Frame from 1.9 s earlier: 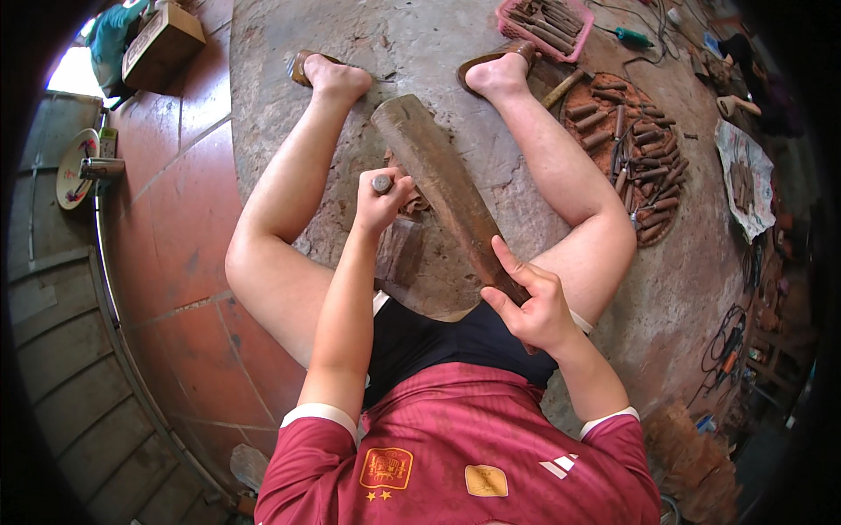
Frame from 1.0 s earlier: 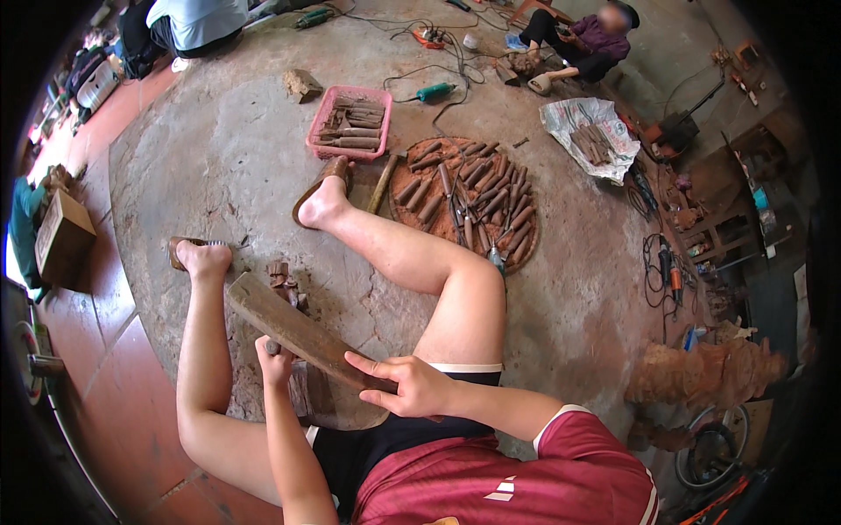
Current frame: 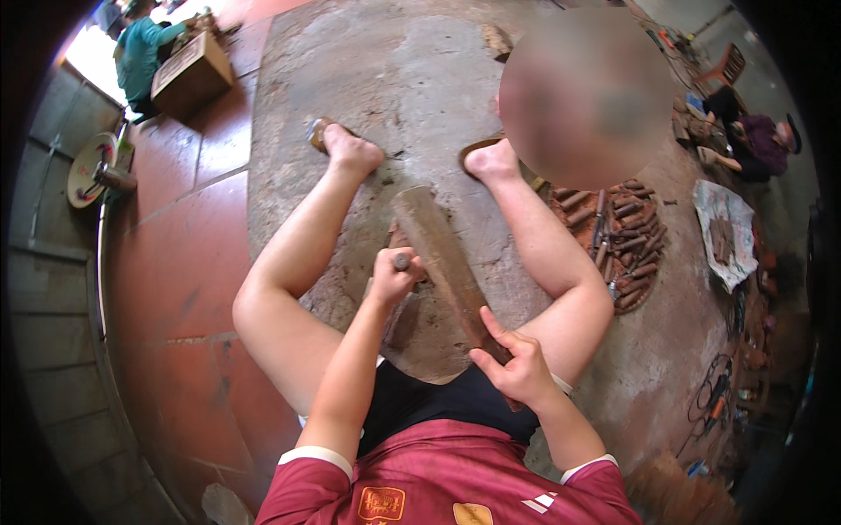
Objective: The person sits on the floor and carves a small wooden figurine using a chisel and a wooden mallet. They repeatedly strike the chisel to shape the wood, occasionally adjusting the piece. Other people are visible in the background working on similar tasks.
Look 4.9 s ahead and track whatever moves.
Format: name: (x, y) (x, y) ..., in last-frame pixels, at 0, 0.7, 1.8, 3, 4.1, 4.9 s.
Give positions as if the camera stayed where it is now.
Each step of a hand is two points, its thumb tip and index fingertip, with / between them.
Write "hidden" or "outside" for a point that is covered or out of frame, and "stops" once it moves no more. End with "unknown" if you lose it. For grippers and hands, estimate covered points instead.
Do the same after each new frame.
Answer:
flat wooden mallet: (453, 276) (454, 265) (428, 293) (489, 253) (441, 273) (516, 301)
wood-handled chisel: (401, 265) (405, 257) hidden (381, 250) (390, 257) (459, 264)
left hand: (416, 262)/(410, 273) (418, 256)/(411, 265) (415, 254)/(407, 264) (398, 249)/(397, 245) (406, 264)/(413, 251) (469, 266)/(462, 254)
right hand: (474, 356)/(484, 307) (478, 351)/(486, 303) (471, 356)/(465, 317) (494, 345)/(515, 303) (469, 355)/(476, 311) (503, 374)/(523, 337)

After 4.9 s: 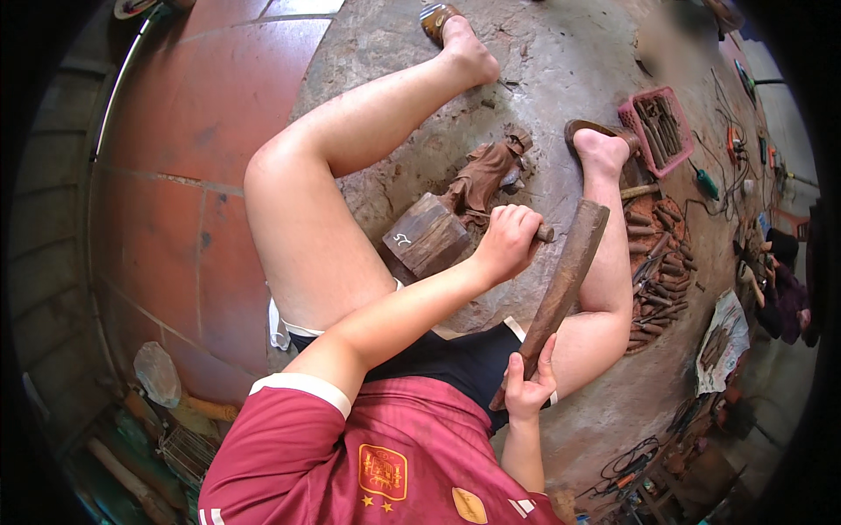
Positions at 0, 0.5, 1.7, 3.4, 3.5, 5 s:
flat wooden mallet: (559, 295) (569, 294) (544, 285) (532, 281) (532, 282) (542, 232)
wood-handled chisel: (528, 230) (517, 226) (518, 215) (503, 227) (501, 228) (497, 268)
left hand: (535, 237)/(539, 223) (525, 229)/(530, 216) (524, 222)/(528, 210) (513, 234)/(516, 223) (511, 238)/(513, 226) (514, 271)/(505, 264)
right hand: (511, 358)/(546, 333) (506, 347)/(546, 326) (521, 344)/(554, 319) (506, 323)/(541, 297) (505, 323)/(540, 298) (532, 256)/(552, 223)

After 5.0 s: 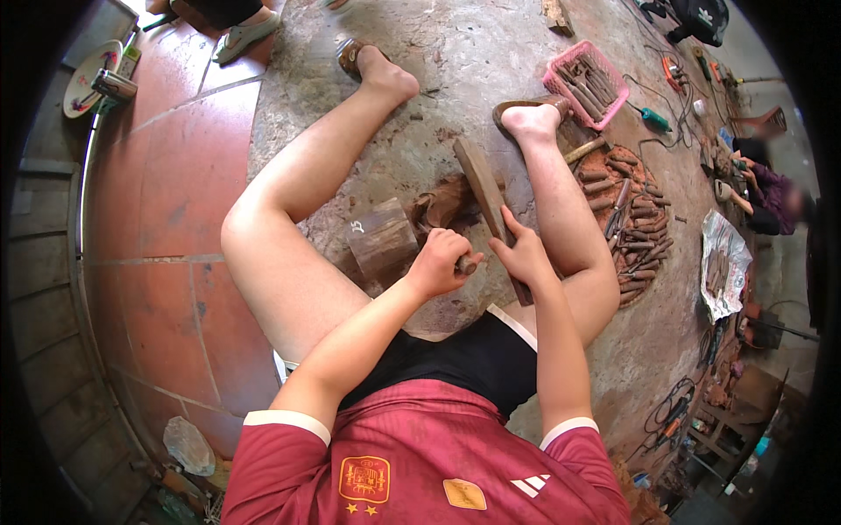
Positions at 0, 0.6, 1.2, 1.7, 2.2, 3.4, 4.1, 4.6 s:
flat wooden mallet: (494, 217) (506, 249) (502, 243) (483, 213) (465, 160) (486, 161) (494, 181) (504, 215)
wood-handled chisel: (460, 262) (464, 228) (415, 187) (414, 172) (417, 175) (426, 169) (430, 174) (430, 176)
left hand: (477, 260)/(465, 256) (465, 238)/(473, 218) (440, 185)/(425, 186) (431, 169)/(425, 173) (434, 179)/(432, 173) (443, 169)/(439, 166) (446, 174)/(441, 171) (446, 177)/(442, 174)
right hand: (491, 242)/(502, 205) (499, 300)/(520, 259) (497, 314)/(518, 268) (493, 292)/(510, 238) (494, 241)/(493, 185) (499, 201)/(495, 155) (505, 215)/(504, 170) (508, 236)/(514, 191)

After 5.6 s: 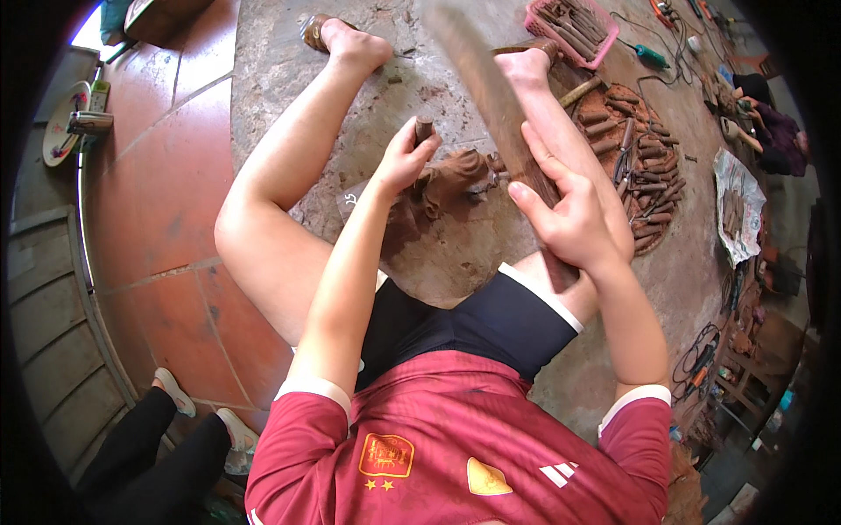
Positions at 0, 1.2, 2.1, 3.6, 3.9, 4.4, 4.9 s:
flat wooden mallet: (506, 131) (531, 189) (517, 219) (467, 203) (461, 214) (463, 215) (515, 230)
wood-handled chisel: (423, 139) (422, 190) (406, 168) (403, 175) (416, 190) (437, 214) (456, 236)
left hand: (439, 140)/(434, 137) (456, 185)/(440, 189) (438, 167)/(423, 182) (433, 173)/(434, 172) (434, 182)/(431, 178) (444, 201)/(442, 183) (462, 242)/(458, 237)
right hand: (510, 193)/(515, 134) (535, 259)/(548, 206) (518, 276)/(529, 228) (496, 287)/(503, 241) (496, 298)/(497, 260) (500, 297)/(509, 265) (516, 314)/(553, 267)

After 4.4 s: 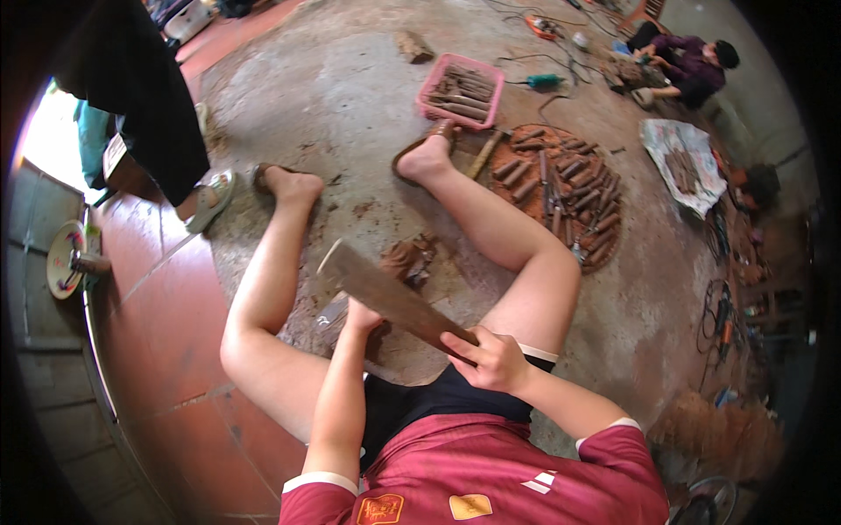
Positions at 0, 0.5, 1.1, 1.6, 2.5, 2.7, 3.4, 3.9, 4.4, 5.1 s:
flat wooden mallet: (397, 304) (450, 301) (464, 290) (454, 296) (413, 294) (402, 278) (387, 266) (395, 248) (404, 270) (402, 271)
wood-handled chisel: (390, 310) (412, 323) (369, 292) (345, 277) (344, 270) (335, 272) (376, 275) (380, 261) (369, 263) (370, 267)
left hand: (395, 297)/(389, 283) (420, 326)/(414, 323) (378, 281)/(372, 284) (360, 267)/(358, 272) (357, 263)/(354, 266) (348, 261)/(345, 263) (385, 266)/(381, 254) (386, 263)/(382, 247) (379, 263)/(375, 258) (379, 256)/(372, 255)
right hand: (454, 360)/(443, 331) (476, 368)/(491, 318) (479, 360)/(494, 312) (469, 364)/(482, 317) (446, 358)/(448, 309) (442, 355)/(440, 308) (438, 322)/(423, 278) (435, 319)/(427, 273) stops

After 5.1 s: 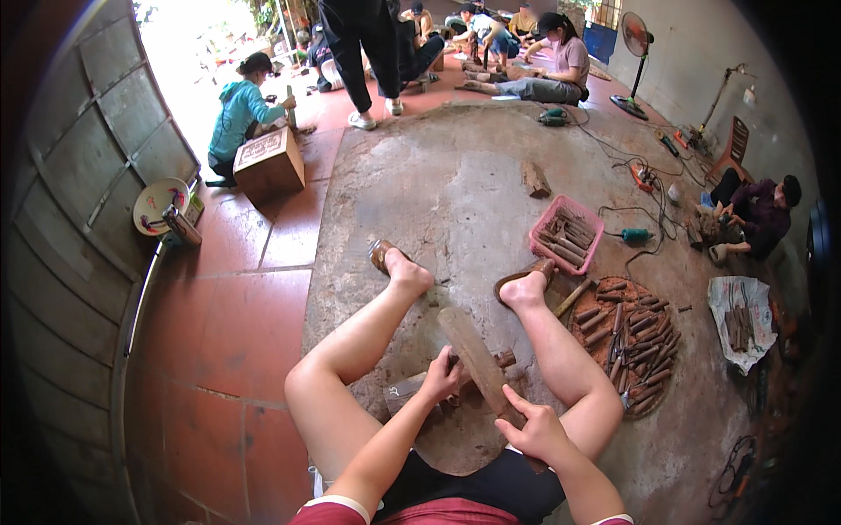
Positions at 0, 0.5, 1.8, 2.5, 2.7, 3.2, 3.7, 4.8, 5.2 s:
flat wooden mallet: (486, 374) (522, 382) (484, 393) (502, 385) (528, 378) (519, 381) (507, 382) (499, 382) (483, 371)
wood-handled chisel: (452, 364) (456, 355) (437, 358) (433, 363) (427, 366) (416, 362) (417, 364) (421, 371) (433, 368)
left hand: (463, 357)/(457, 354) (467, 352)/(459, 349) (450, 353)/(445, 354) (448, 356)/(443, 364) (444, 355)/(438, 373) (431, 348)/(429, 365) (432, 351)/(429, 369) (438, 372)/(432, 381) (447, 371)/(444, 379)
right hand: (499, 424)/(508, 383) (507, 410)/(521, 384) (478, 428)/(484, 423) (486, 432)/(494, 427) (497, 427)/(502, 425) (500, 428)/(501, 428) (494, 432)/(495, 429) (490, 438)/(495, 427) (507, 443)/(514, 422)

